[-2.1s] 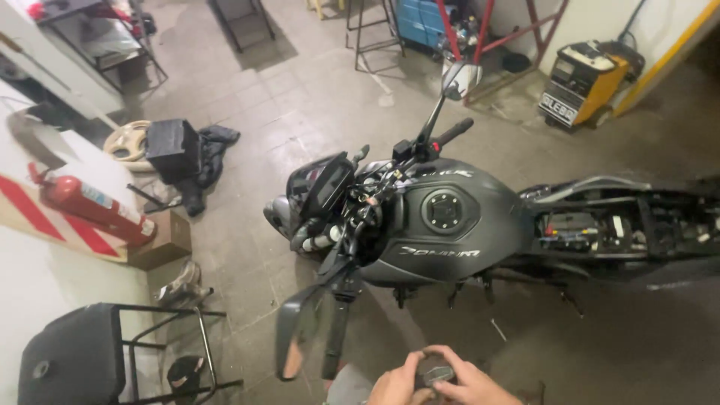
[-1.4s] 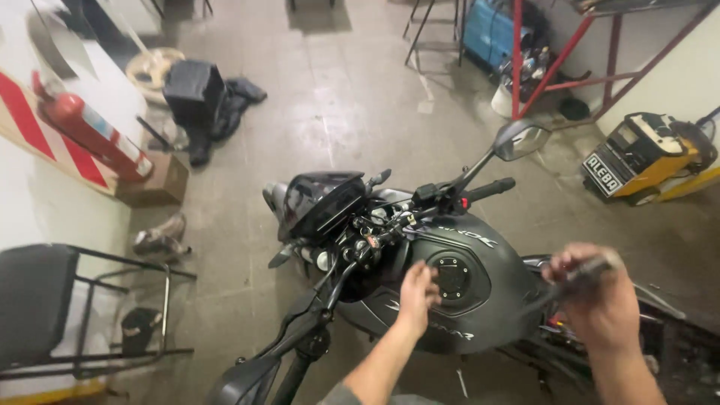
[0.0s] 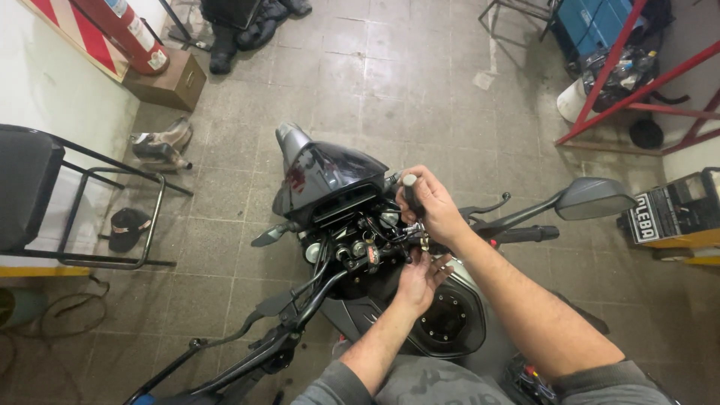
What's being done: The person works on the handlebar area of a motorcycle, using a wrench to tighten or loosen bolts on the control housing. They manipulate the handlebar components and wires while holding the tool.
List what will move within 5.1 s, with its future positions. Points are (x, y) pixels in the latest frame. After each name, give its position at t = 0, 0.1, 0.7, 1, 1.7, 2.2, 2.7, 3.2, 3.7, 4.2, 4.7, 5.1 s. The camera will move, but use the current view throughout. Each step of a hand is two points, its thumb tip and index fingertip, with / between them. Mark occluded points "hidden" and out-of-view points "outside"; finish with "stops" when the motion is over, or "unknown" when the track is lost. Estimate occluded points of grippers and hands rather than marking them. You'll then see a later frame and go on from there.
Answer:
grey-handled screwdriver tool: (414, 200) (416, 200) (417, 199) (412, 201) (400, 206) (403, 210) (401, 209) (405, 206) (409, 205) (409, 206) (412, 210) (410, 200)
right hand: (421, 178)/(402, 180) (422, 179)/(405, 180) (421, 180)/(408, 180) (409, 191)/(406, 180) (403, 194)/(399, 184) (405, 198)/(394, 200) (411, 194)/(385, 198) (411, 200)/(393, 203) (409, 230)/(406, 206) (418, 225)/(418, 220) (415, 233)/(419, 220) (419, 221)/(414, 224)

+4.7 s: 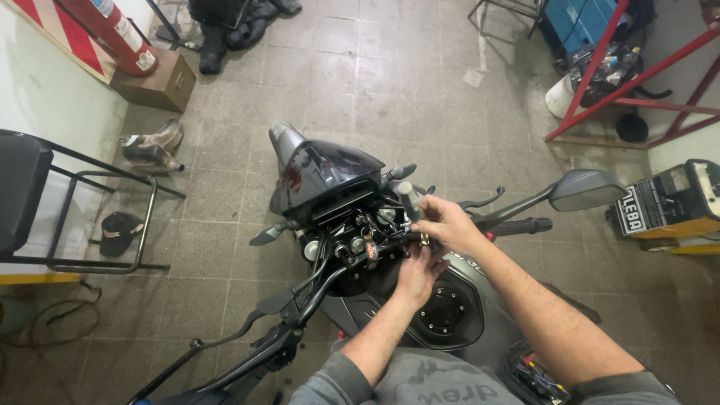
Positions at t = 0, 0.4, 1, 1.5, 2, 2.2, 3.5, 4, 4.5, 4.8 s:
grey-handled screwdriver tool: (409, 206) (407, 196) (412, 196) (414, 195) (402, 238) (411, 261) hidden outside (477, 200) (457, 219)
right hand: (413, 228)/(417, 215) (417, 216)/(412, 220) (419, 216)/(411, 218) (418, 216)/(412, 217) (431, 241)/(430, 231) (434, 252)/(433, 243) unknown

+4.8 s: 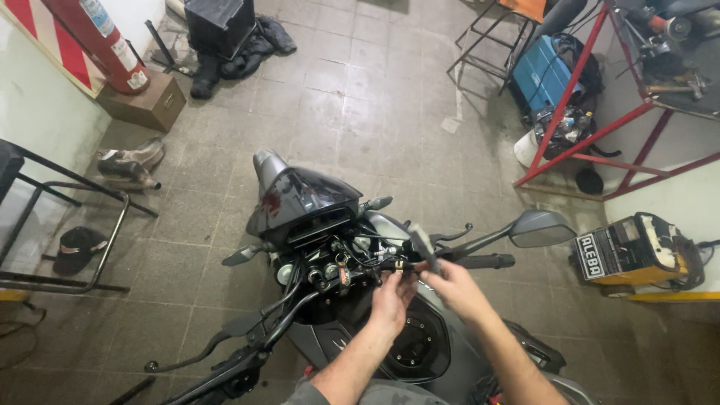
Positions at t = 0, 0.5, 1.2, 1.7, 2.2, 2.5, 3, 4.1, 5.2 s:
grey-handled screwdriver tool: (426, 251) (409, 263) (405, 259) (406, 258) (403, 261) (403, 265) (405, 262) (465, 254) (381, 255)
left hand: (397, 273)/(399, 267) (396, 275)/(401, 276) (387, 270)/(384, 261) (388, 258)/(380, 255) (389, 268)/(383, 244) (398, 279)/(388, 254) (389, 281)/(397, 287) (390, 274)/(400, 293) (396, 269)/(407, 276)
right hand: (423, 275)/(419, 269) (404, 284)/(403, 280) (399, 276)/(402, 282) (398, 276)/(402, 279) (395, 280)/(402, 284) (397, 283)/(400, 284) (401, 278)/(407, 292) (466, 264)/(444, 254) (386, 267)/(373, 244)

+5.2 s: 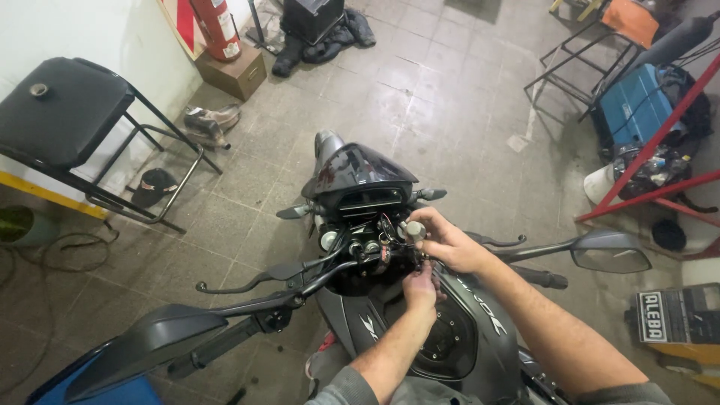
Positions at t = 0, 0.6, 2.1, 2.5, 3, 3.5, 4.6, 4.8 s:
grey-handled screwdriver tool: (415, 234) (412, 241) (399, 233) (399, 229) (403, 226) (402, 227) (395, 246) (394, 247)
right hand: (417, 246)/(409, 222) (413, 255)/(409, 229) (405, 233)/(396, 227) (403, 235)/(392, 222) (408, 221)/(394, 220) (409, 219)/(392, 224) (407, 257)/(404, 237) (406, 257)/(410, 243)

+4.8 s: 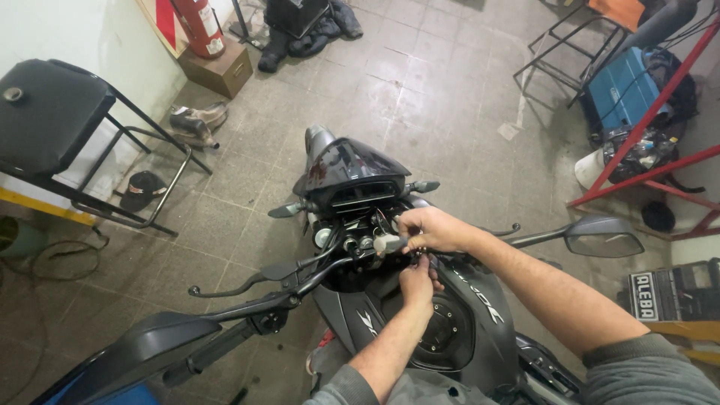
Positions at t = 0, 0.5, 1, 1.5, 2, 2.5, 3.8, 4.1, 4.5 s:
grey-handled screwdriver tool: (391, 244) (394, 236) (398, 224) (405, 259) (405, 265) (402, 263) (523, 278) (413, 254) (394, 252)
right hand: (405, 253)/(408, 239) (408, 240)/(409, 237) (410, 232)/(411, 229) (431, 242)/(433, 241) (428, 240)/(436, 239) (427, 242)/(432, 241) (490, 279)/(476, 254) (429, 272)/(427, 259) (422, 256)/(418, 250)

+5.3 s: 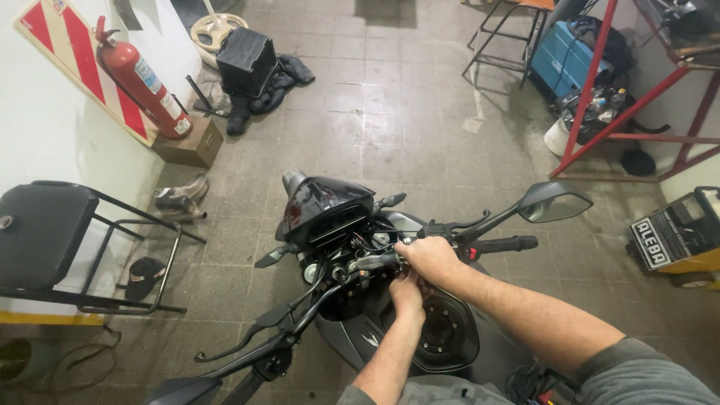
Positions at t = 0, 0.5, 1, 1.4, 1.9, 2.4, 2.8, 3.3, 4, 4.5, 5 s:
grey-handled screwdriver tool: (382, 260) (417, 231) (433, 252) (443, 264) (442, 270) (433, 269) (427, 267) stops
left hand: (414, 264)/(419, 272) (409, 262)/(416, 275) (412, 269)/(418, 270) (394, 250)/(388, 237) (398, 253)/(392, 250) (404, 258)/(407, 249) (388, 247)/(389, 243) (393, 252)/(389, 245) (405, 251)/(400, 248) (394, 246)/(390, 242) (403, 250)/(396, 244)
right hand: (408, 256)/(408, 252) (426, 255)/(427, 249) (432, 274)/(426, 271) (441, 290)/(439, 290) (441, 297)/(436, 292) (424, 292)/(418, 273) (415, 287)/(413, 279) (410, 278)/(409, 264) (410, 277)/(411, 278) (405, 276)/(409, 280) (415, 278)/(415, 272)

